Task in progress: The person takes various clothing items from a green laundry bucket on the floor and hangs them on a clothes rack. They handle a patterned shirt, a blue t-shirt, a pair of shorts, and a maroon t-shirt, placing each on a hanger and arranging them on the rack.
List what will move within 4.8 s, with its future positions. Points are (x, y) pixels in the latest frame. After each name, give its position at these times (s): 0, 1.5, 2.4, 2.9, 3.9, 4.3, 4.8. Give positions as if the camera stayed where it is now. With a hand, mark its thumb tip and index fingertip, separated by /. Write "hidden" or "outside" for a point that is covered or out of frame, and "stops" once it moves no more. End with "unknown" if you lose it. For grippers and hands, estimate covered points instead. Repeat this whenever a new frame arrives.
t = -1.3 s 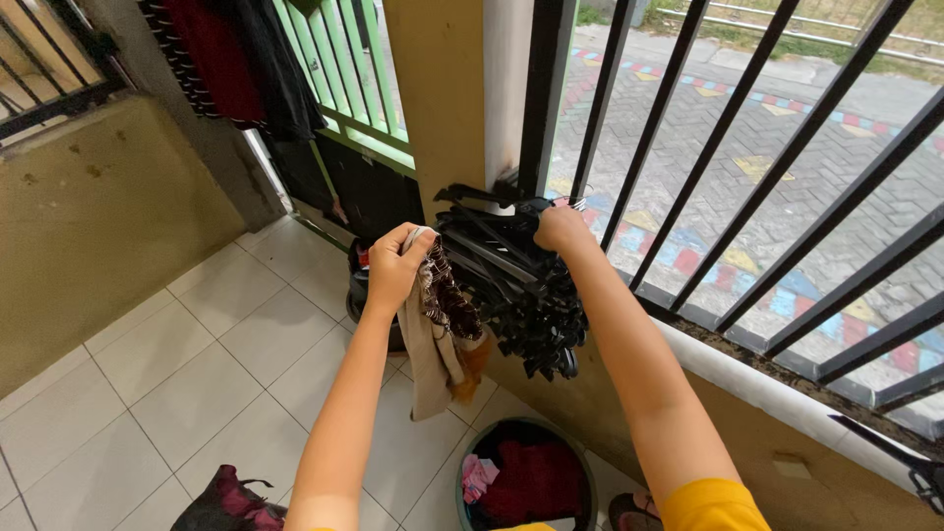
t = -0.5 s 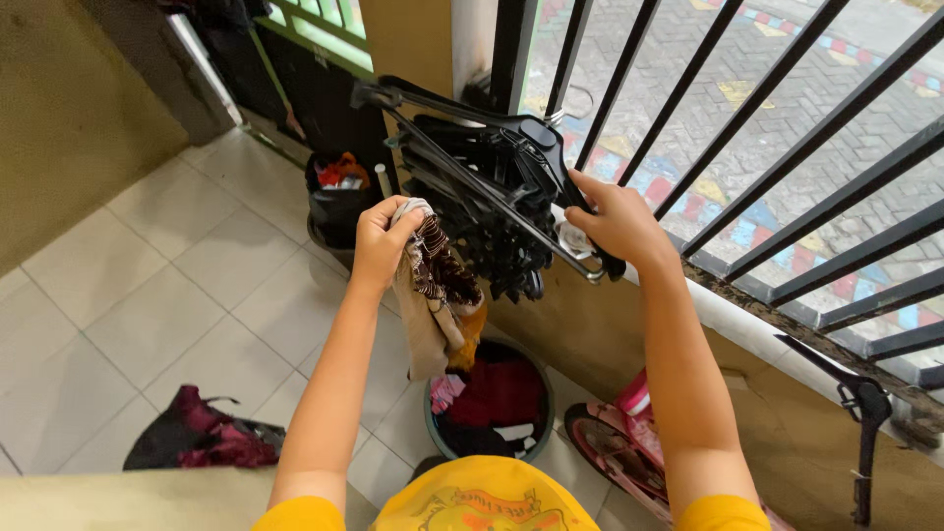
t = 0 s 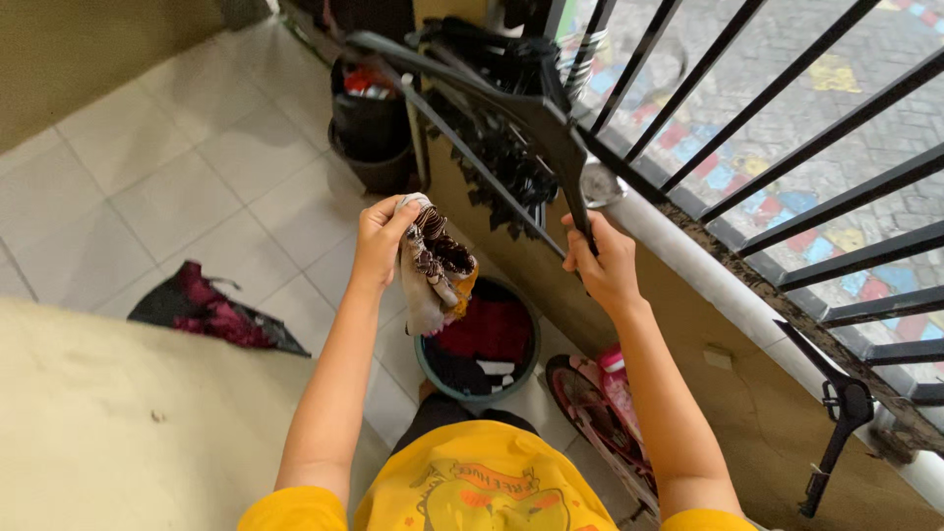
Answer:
beige and mustard garment with patterned trim: (435, 268) (407, 316) (400, 303) (410, 321) (481, 300) (546, 333) (614, 393)
black plastic hanger: (509, 125) (480, 301) (454, 263) (458, 277) (493, 276) (557, 300) (657, 374)
left hand: (416, 206)/(425, 206) (404, 296)/(402, 295) (402, 275)/(399, 261) (411, 285)/(408, 270) (446, 271)/(451, 258) (514, 281)/(524, 271) (596, 334)/(623, 320)
right hand: (572, 232)/(568, 221) (533, 310)/(544, 312) (459, 303)/(463, 301) (450, 309)/(457, 305) (552, 306)/(561, 283) (611, 353)/(623, 342) (696, 455)/(706, 456)

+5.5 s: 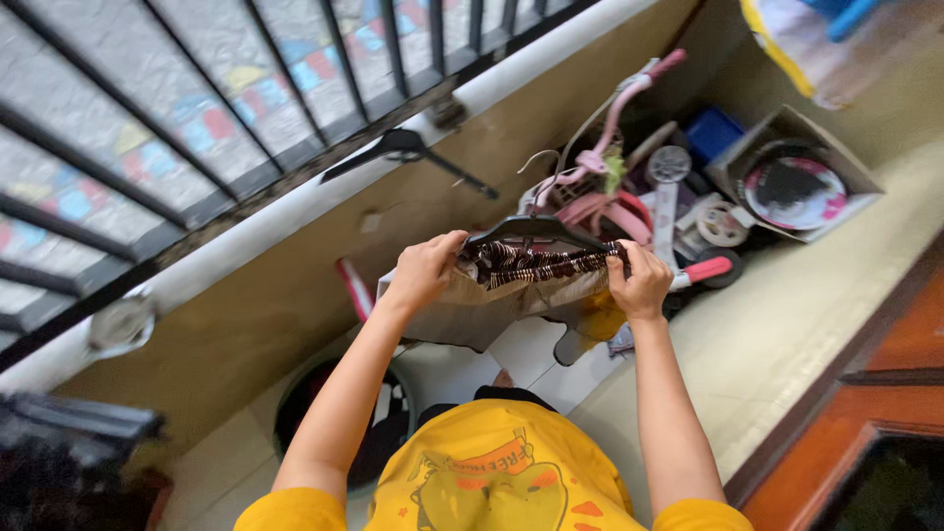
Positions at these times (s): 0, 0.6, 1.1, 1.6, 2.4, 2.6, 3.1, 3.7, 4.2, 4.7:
beige and mustard garment with patterned trim: (516, 295) (650, 241) (710, 189) (833, 21) outside outside outside outside stops
black plastic hanger: (531, 229) (707, 166) (827, 59) outside outside hidden hidden hidden hidden hidden
left hand: (455, 254)/(465, 236) (600, 198)/(619, 162) (681, 115)/(703, 65) outside outside outside outside outside outside outside
right hand: (609, 252)/(618, 244) (766, 222)/(775, 223) (859, 178)/(870, 177) outside outside outside outside outside outside outside

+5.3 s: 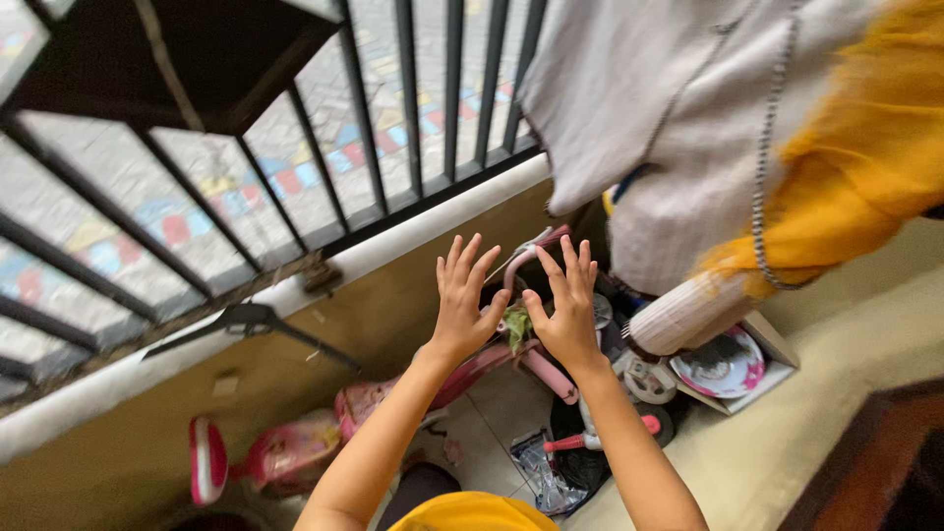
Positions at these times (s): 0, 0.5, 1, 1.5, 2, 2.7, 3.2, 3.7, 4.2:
left hand: (505, 294)/(496, 250) (387, 354)/(358, 317) (211, 483)/(157, 459) outside outside outside outside outside outside
right hand: (526, 293)/(537, 249) (399, 348)/(395, 304) (240, 458)/(215, 416) outside outside outside outside outside outside

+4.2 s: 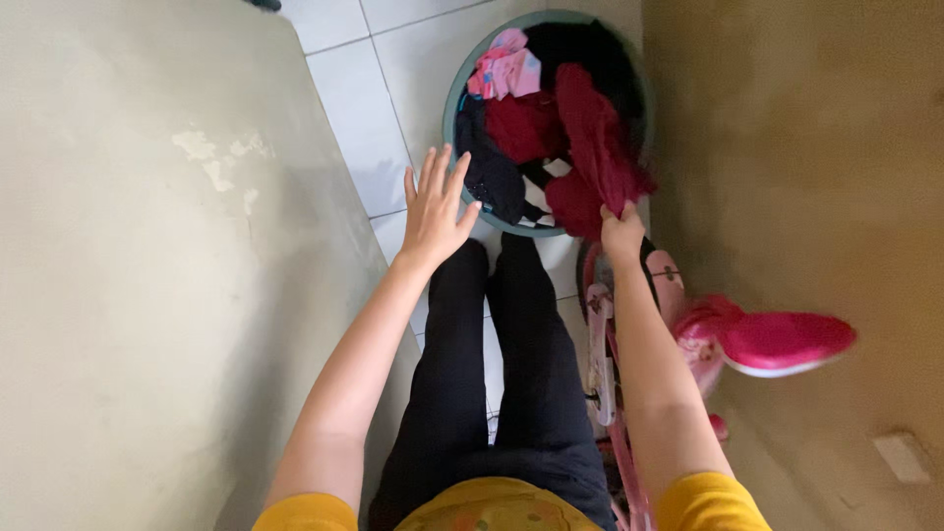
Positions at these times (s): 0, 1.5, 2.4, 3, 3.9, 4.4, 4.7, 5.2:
maroon t-shirt: (597, 155) (610, 212) (631, 275) (736, 211) (841, 255) (614, 212) (656, 315) (710, 354)
left hand: (476, 205)/(464, 155) (762, 282)/(828, 236) unknown
right hand: (606, 206)/(616, 199) outside/(900, 395) unknown

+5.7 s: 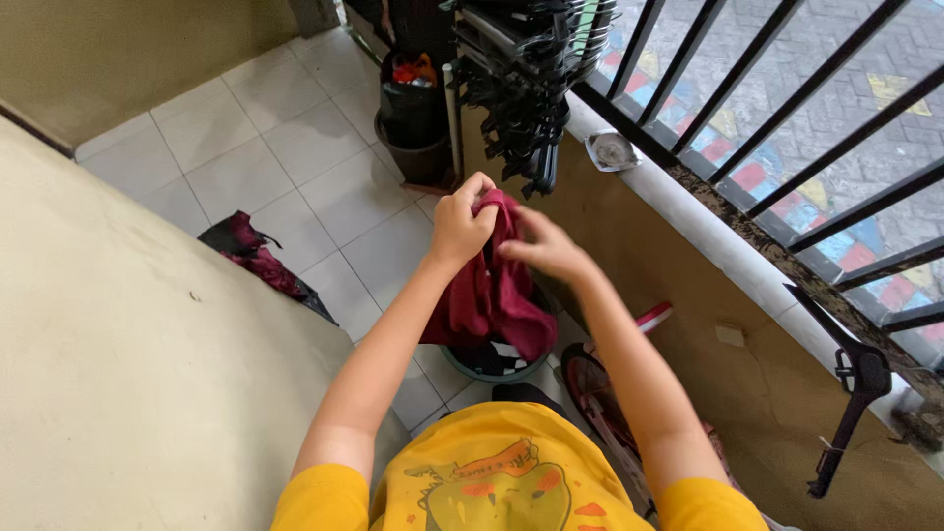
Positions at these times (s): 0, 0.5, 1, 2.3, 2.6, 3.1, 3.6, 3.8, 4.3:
maroon t-shirt: (491, 288) (468, 269) (489, 246) (491, 182) (486, 191) (482, 185) (461, 177) (436, 177) (402, 204)
black plastic hanger with clips: hidden hidden hidden outside outside outside (539, 34) (524, 74) (489, 111)
left hand: (492, 197)/(492, 190) (406, 172)/(419, 162) (442, 180)/(459, 179) (457, 93)/(463, 95) (454, 88)/(465, 96) (459, 96)/(465, 102) (405, 85)/(419, 82) (371, 78)/(393, 75) (394, 115)/(374, 144)
right hand: (503, 248)/(514, 206) (533, 269)/(529, 247) (569, 178)/(570, 177) (575, 3)/outside (612, 13)/outside (606, 64)/(595, 44) (605, 105)/(597, 109) (600, 123)/(595, 130) (576, 110)/(568, 102)

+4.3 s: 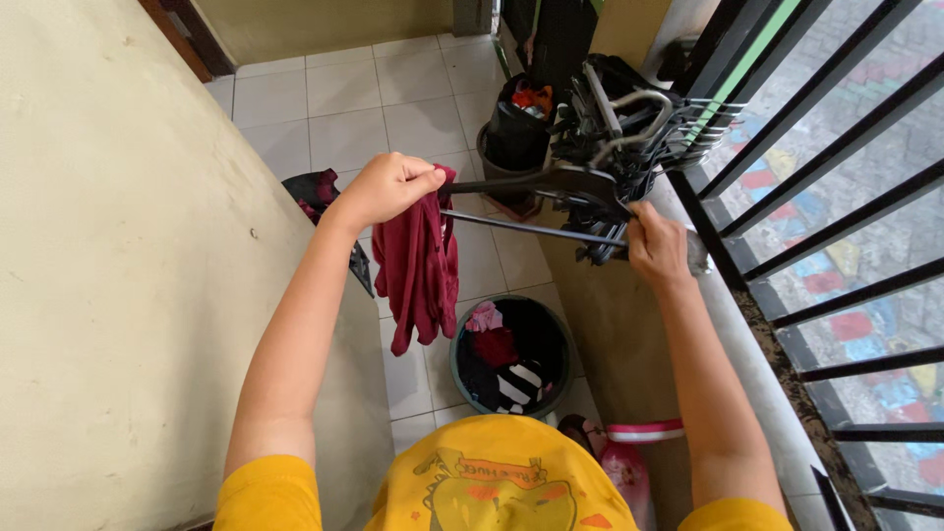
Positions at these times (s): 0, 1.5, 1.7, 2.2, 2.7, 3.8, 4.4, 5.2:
maroon t-shirt: (417, 258) (457, 260) (471, 265) (466, 281) (492, 302) (503, 323) (574, 394) outside
black plastic hanger with clips: (546, 192) (463, 173) (448, 177) (461, 191) (507, 215) (528, 263) (627, 341) outside
left hand: (439, 176)/(413, 194) (409, 183)/(400, 179) (395, 191)/(387, 191) (420, 208)/(413, 195) (469, 227)/(465, 212) (498, 259)/(490, 244) (593, 326)/(589, 310) outside
right hand: (633, 223)/(628, 212) (576, 256)/(587, 249) (594, 239)/(607, 235) (601, 217)/(604, 223) (579, 238)/(585, 231) (596, 308)/(603, 303) (684, 418)/(706, 395) outside

